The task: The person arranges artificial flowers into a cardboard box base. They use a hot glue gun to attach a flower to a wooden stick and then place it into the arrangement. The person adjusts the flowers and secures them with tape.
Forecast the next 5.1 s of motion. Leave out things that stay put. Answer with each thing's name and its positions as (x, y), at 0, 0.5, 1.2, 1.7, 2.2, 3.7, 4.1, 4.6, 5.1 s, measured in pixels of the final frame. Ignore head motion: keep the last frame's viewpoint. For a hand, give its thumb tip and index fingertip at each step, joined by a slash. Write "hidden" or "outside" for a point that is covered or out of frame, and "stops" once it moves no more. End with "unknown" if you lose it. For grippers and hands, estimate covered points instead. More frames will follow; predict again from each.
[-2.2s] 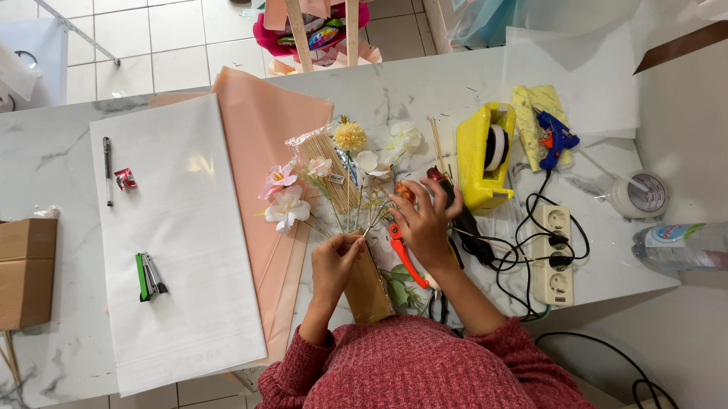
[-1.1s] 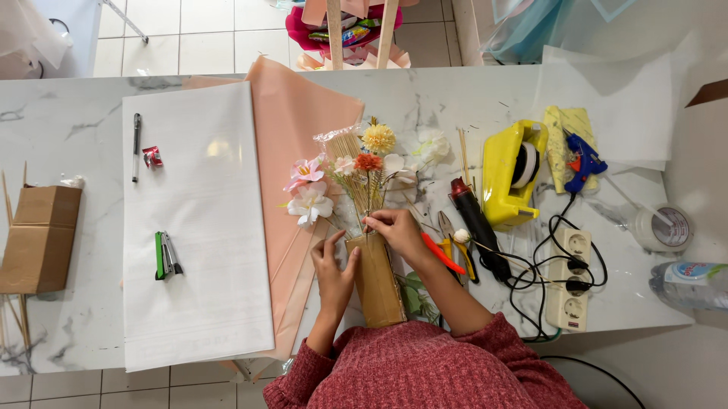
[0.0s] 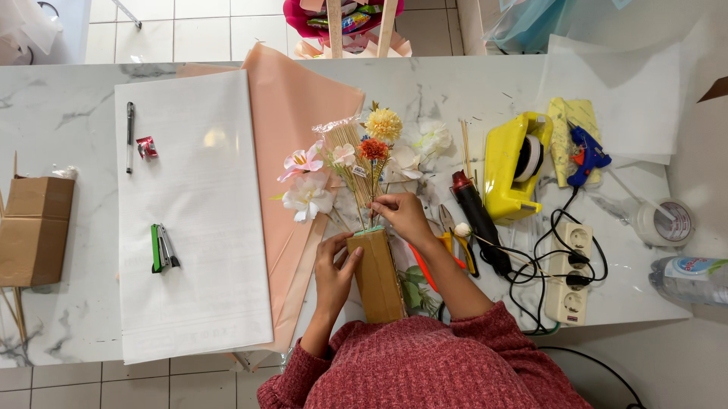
orange pompom flower: (373, 150) (370, 155) (376, 159) (381, 162) (381, 169) (379, 170) (369, 159) stops
cardboard box flower base: (378, 276) (380, 279) (380, 279) (380, 282) (381, 286) (386, 285) (384, 276) (380, 269) (403, 284)
peach rose bud: hidden hidden hidden hidden hidden hidden hidden (408, 173) (430, 210)
left hand: (360, 248)/(351, 236) (364, 250)/(355, 238) (364, 249)/(355, 239) (364, 252)/(356, 242) (365, 254)/(355, 244) (364, 252)/(355, 243) (359, 244)/(350, 236) (353, 235)/(345, 226) (393, 240)/(389, 224)
right hand: (371, 204)/(367, 202) (372, 210)/(372, 208) (373, 212)/(380, 213) (373, 218)/(385, 228) (375, 225)/(385, 235) (375, 225)/(378, 224) (376, 215)/(380, 214) (421, 175)/(419, 167) (427, 227)/(433, 200)

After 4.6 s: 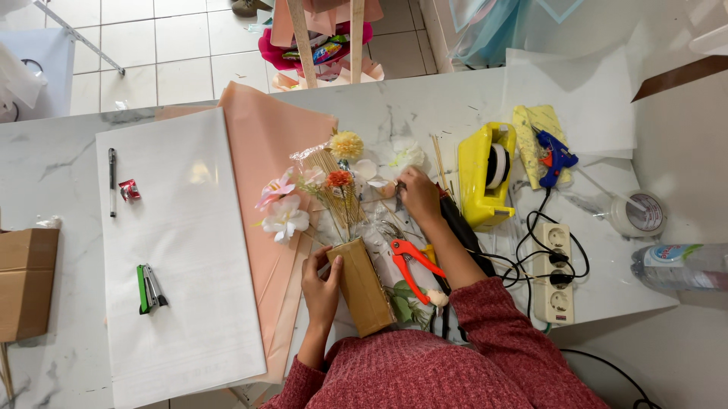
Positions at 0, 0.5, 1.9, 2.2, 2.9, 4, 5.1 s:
cardboard box flower base: (362, 287) (383, 301) stops
peach rose bud: (388, 190) (408, 224) (436, 240) (426, 253) (434, 245) (417, 247) (399, 229)
peach rose on stick: (438, 298) (438, 298) (438, 298) (438, 298) (438, 298) (438, 298) (430, 279)
left hand: (337, 256)/(329, 248) (375, 257)/(369, 242) (444, 271)/(426, 227) (459, 263)/(445, 252) (453, 264)/(449, 241) (430, 255)/(417, 251) (403, 229)/(404, 223)
right hand: (400, 191)/(398, 183) (408, 241)/(411, 214) (440, 255)/(440, 251) (426, 268)/(425, 276) (437, 255)/(431, 255) (416, 259)/(419, 249) (436, 287)/(439, 288)

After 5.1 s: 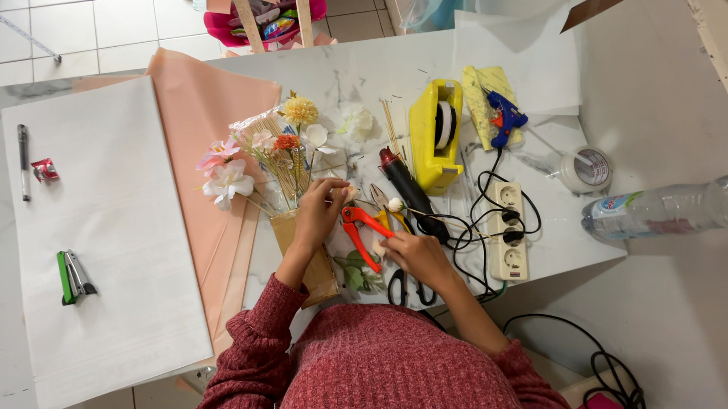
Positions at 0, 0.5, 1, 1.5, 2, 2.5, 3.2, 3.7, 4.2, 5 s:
peach rose bud: (346, 194) (349, 190) (363, 163) stops
peach rose on stick: (381, 244) (371, 190) (376, 167) (344, 172) (340, 182) (351, 203) (364, 205) (357, 209) (360, 204) (375, 196)
black and red heat gun: (412, 192) (412, 192) (412, 192) (412, 192) (412, 192) (412, 192) (408, 169) (385, 169) (374, 164) (381, 178)
small white bud on stick: (395, 204) (395, 204) (395, 204) (395, 204) (395, 204) (408, 199) (415, 223) (415, 223) (415, 223) hidden
left hand: (346, 191)/(347, 185) (343, 190)/(344, 180) (360, 193)/(358, 178) (336, 182)/(341, 181) (336, 188)/(339, 191) (346, 210)/(344, 212) (363, 209)/(361, 208) (359, 209)/(353, 209) (359, 209)/(355, 209) (380, 205)/(376, 201)
right hand: (384, 250)/(389, 251) (383, 201)/(380, 195) (386, 177)/(382, 177) (374, 185)/(383, 169) (346, 223)/(364, 171) (381, 198)/(385, 179) (402, 206)/(417, 173) (389, 191)/(391, 160) (388, 192)/(390, 160) (404, 207)/(394, 233)

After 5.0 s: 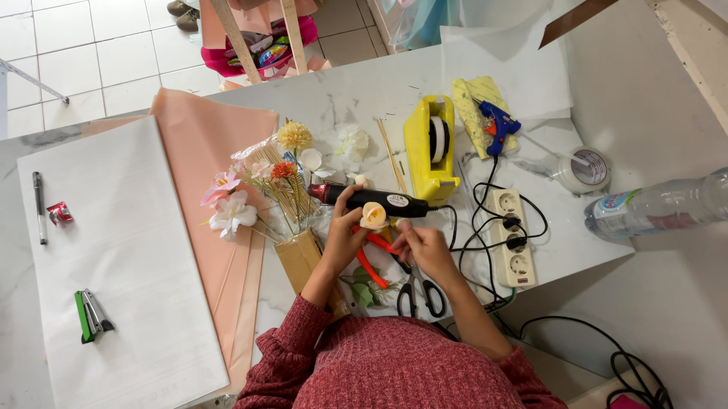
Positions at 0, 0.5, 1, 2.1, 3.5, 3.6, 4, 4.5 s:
peach rose on stick: (373, 215) (381, 223) (329, 191) (329, 185) (348, 199) (351, 199) (339, 192) (342, 189)
black and red heat gun: (375, 201) (380, 201) (414, 195) (414, 194) (420, 198) (422, 198) (423, 200) (416, 200)
left hand: (379, 222)/(374, 218) (387, 227)/(381, 223) (335, 209)/(333, 208) (341, 199)/(334, 198) (348, 217)/(336, 201) (346, 221)/(338, 207) (337, 200)/(335, 197) (339, 202)/(342, 199)
right hand: (403, 222)/(395, 248) (426, 200)/(401, 199) (465, 206)/(462, 188) (468, 205)/(462, 189) (465, 205)/(464, 192) (466, 205)/(466, 192) (469, 208)/(470, 194) (457, 206)/(457, 191)

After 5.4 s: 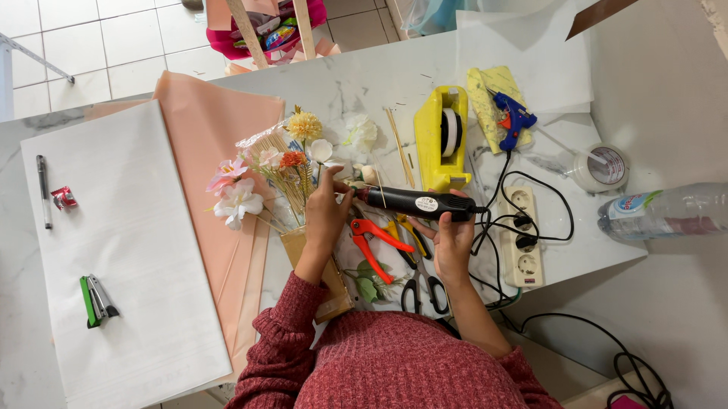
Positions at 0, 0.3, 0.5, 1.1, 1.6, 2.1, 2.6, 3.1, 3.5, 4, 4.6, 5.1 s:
black and red heat gun: (414, 202) (413, 202) (413, 202) (418, 203) (423, 202) (425, 202) (426, 202) (439, 199) stops
left hand: (351, 194)/(342, 167) (349, 188)/(346, 186) (345, 186)/(341, 185) (342, 184)/(338, 186) (342, 183)/(338, 185) (346, 186)/(345, 184) (343, 186)/(344, 184) (340, 187)/(333, 189) (326, 179)/(322, 178) (332, 176)/(326, 178) (337, 180)/(335, 181) (348, 186)/(341, 178)
right hand: (448, 211)/(453, 193) (449, 211)/(454, 194) (451, 212)/(454, 195) (455, 213)/(458, 196) (460, 213)/(463, 196) (463, 214)/(466, 196) (465, 213)/(468, 196) (488, 211)/(486, 194) (491, 208)/(483, 193) (497, 209)/(485, 194) stops

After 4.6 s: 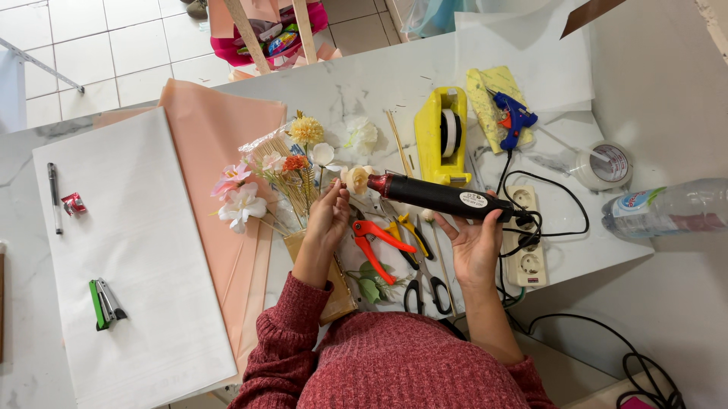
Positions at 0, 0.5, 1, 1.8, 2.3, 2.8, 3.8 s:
peach rose on stick: (357, 178) (363, 182) (358, 178) (356, 186) (347, 190) stops
black and red heat gun: (441, 198) (442, 198) (444, 198) (434, 199) (425, 198) stops
left hand: (338, 182)/(336, 183) (348, 188)/(342, 180) (336, 179)/(320, 177) (337, 192)/(323, 182) (326, 195)/(314, 182) (338, 197)/(327, 186) (334, 198)/(312, 182)
right hand: (501, 209)/(489, 193) (500, 209)/(489, 193) (502, 209)/(491, 194) (486, 206)/(476, 194) (477, 205)/(465, 192) stops

